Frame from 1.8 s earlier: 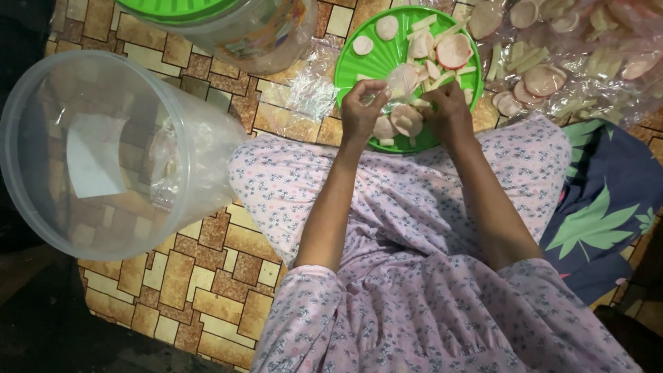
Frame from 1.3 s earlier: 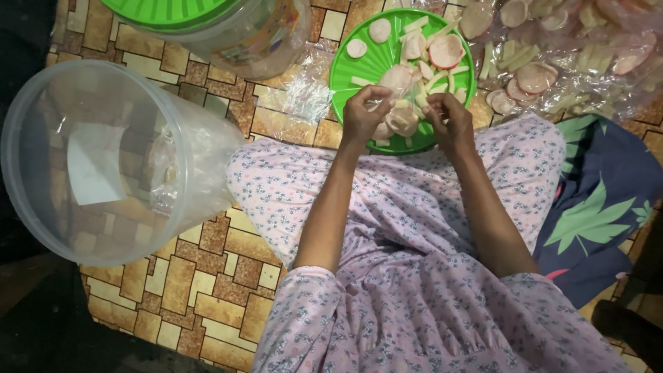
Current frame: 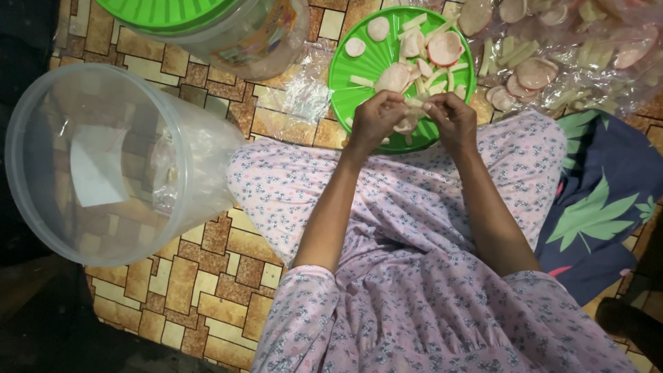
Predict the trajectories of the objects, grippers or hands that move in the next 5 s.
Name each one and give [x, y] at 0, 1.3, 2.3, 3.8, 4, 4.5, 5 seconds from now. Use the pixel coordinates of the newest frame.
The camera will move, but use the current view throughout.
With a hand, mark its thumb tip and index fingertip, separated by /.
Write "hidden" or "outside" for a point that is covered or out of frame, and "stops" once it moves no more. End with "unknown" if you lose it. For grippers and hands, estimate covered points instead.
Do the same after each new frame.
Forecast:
small clear plastic bag: [405, 114] [408, 113] [384, 87] [389, 94] [389, 98] [394, 103] [400, 111]
left hand: [412, 115]/[407, 101] [411, 115]/[404, 93] [374, 89]/[369, 82] [391, 96]/[386, 82] [396, 101]/[390, 84] [404, 108]/[394, 83] [408, 117]/[402, 98]
right hand: [421, 105]/[425, 100] [421, 108]/[435, 90] [424, 114]/[426, 101] [434, 103]/[431, 98] [430, 104]/[429, 98] [429, 102]/[428, 97] [427, 104]/[429, 93]

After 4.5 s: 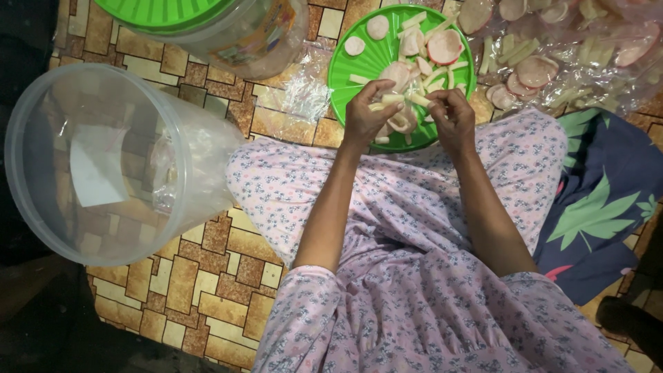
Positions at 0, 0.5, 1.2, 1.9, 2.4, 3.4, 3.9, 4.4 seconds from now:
small clear plastic bag: [394, 103] [400, 111] [404, 108] [402, 123] [402, 123] [410, 119] [415, 114] [407, 109]
left hand: [404, 107]/[394, 82] [408, 117]/[402, 98] [415, 116]/[405, 104] [404, 106]/[403, 105] [406, 105]/[405, 104] [409, 115]/[410, 110] [409, 110]/[407, 102] [403, 103]/[402, 98]
right hand: [429, 102]/[428, 96] [427, 104]/[429, 92] [417, 110]/[427, 88] [417, 111]/[416, 101] [411, 115]/[415, 104] [423, 106]/[427, 100] [433, 100]/[441, 96] [417, 107]/[434, 90]

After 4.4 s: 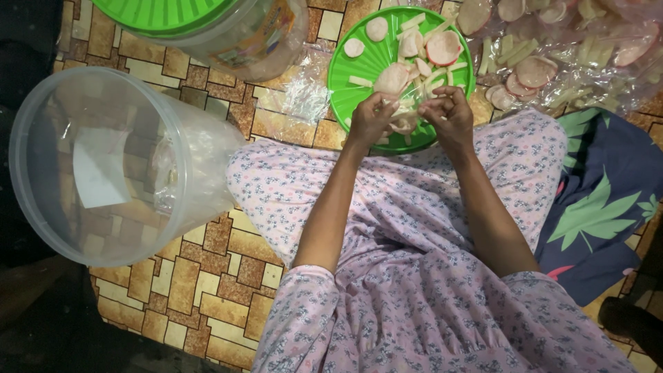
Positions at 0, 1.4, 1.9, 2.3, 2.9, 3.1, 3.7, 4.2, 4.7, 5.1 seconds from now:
small clear plastic bag: [406, 110] [401, 117] [404, 118] [403, 121] [404, 120] [403, 120] [430, 78] outside hidden hidden
left hand: [402, 103]/[401, 99] [402, 107]/[399, 102] [411, 111]/[405, 101] [410, 114]/[403, 111] [398, 110]/[397, 113] [400, 104]/[400, 114] [373, 81]/[373, 77] [379, 84]/[380, 81] [349, 78]/[351, 73] [293, 73]/[292, 62]
right hand: [415, 108]/[432, 90] [408, 118]/[411, 110] [412, 115]/[415, 111] [408, 119]/[410, 114] [410, 118]/[414, 118] [409, 118]/[414, 119] [458, 70]/[455, 78] outside [437, 96]/[436, 90] [436, 100]/[436, 95]

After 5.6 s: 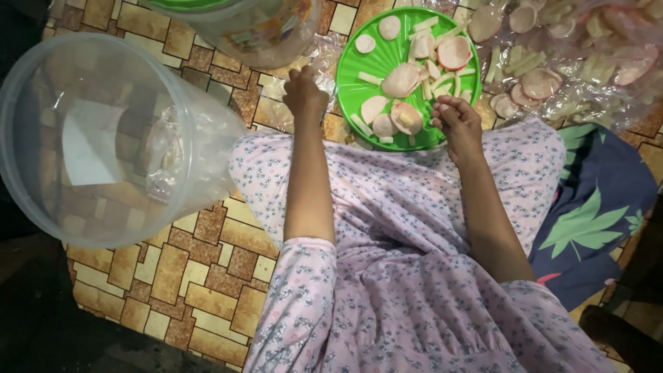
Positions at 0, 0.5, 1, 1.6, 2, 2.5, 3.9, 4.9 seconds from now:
small clear plastic bag: hidden hidden hidden hidden hidden [315, 75] [417, 111] [414, 119]
left hand: [315, 95]/[312, 73] [313, 97]/[315, 90] [327, 96]/[318, 81] [314, 93]/[307, 78] [314, 92]/[302, 77] [301, 75]/[306, 82] [409, 109]/[404, 91] [416, 107]/[412, 103]

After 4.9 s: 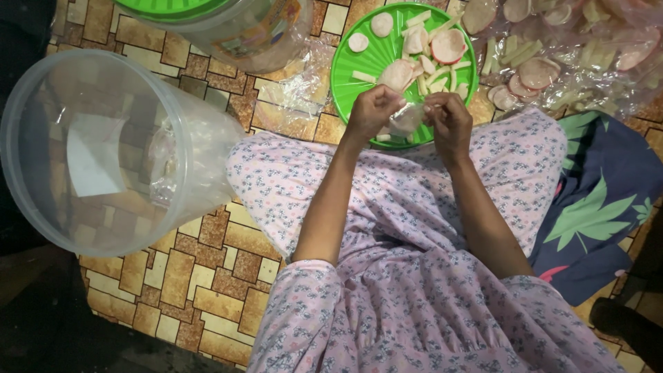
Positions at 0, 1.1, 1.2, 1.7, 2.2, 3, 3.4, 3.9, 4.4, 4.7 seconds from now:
small clear plastic bag: [408, 115] [423, 93] [422, 92] [421, 92] [414, 98] [406, 104] [416, 106] [417, 106] [417, 98] [417, 97]
left hand: [409, 103]/[405, 99] [364, 80]/[357, 64] [402, 95]/[393, 76] [403, 99]/[402, 91] [395, 99]/[391, 89] [391, 95]/[390, 89] [424, 122]/[417, 115] [421, 120]/[417, 116] [418, 116]/[414, 119] [424, 115]/[419, 107]
right hand: [427, 103]/[428, 100] [445, 94]/[452, 97] [445, 96]/[449, 97] [442, 100]/[444, 101] [442, 98]/[446, 98] [425, 105]/[426, 104] [419, 109]/[422, 108] [418, 110]/[421, 110] [417, 109]/[419, 108] [422, 106]/[424, 105]

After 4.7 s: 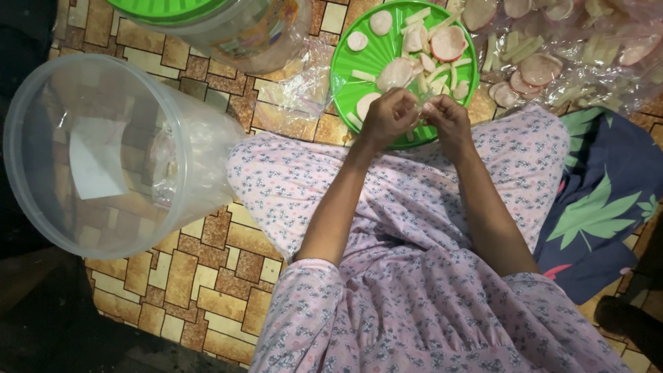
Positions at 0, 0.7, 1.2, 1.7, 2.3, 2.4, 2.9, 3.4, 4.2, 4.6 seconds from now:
small clear plastic bag: [416, 95] [417, 108] [415, 108] [414, 93] [406, 92] [406, 95] [409, 104] [412, 111] [405, 109] [400, 105]
left hand: [424, 114]/[419, 106] [423, 110]/[423, 106] [416, 109]/[413, 110] [417, 106]/[412, 109] [399, 95]/[392, 70] [397, 93]/[390, 67] [415, 109]/[410, 79] [414, 115]/[411, 99] [401, 102]/[398, 99] [391, 93]/[389, 90]
right hand: [422, 104]/[424, 104] [411, 108]/[415, 104] [410, 110]/[415, 109] [425, 106]/[417, 104] [428, 109]/[431, 101] [426, 113]/[430, 101] [419, 112]/[424, 100] [415, 116]/[416, 105] [433, 101]/[432, 88] [424, 96]/[432, 86]

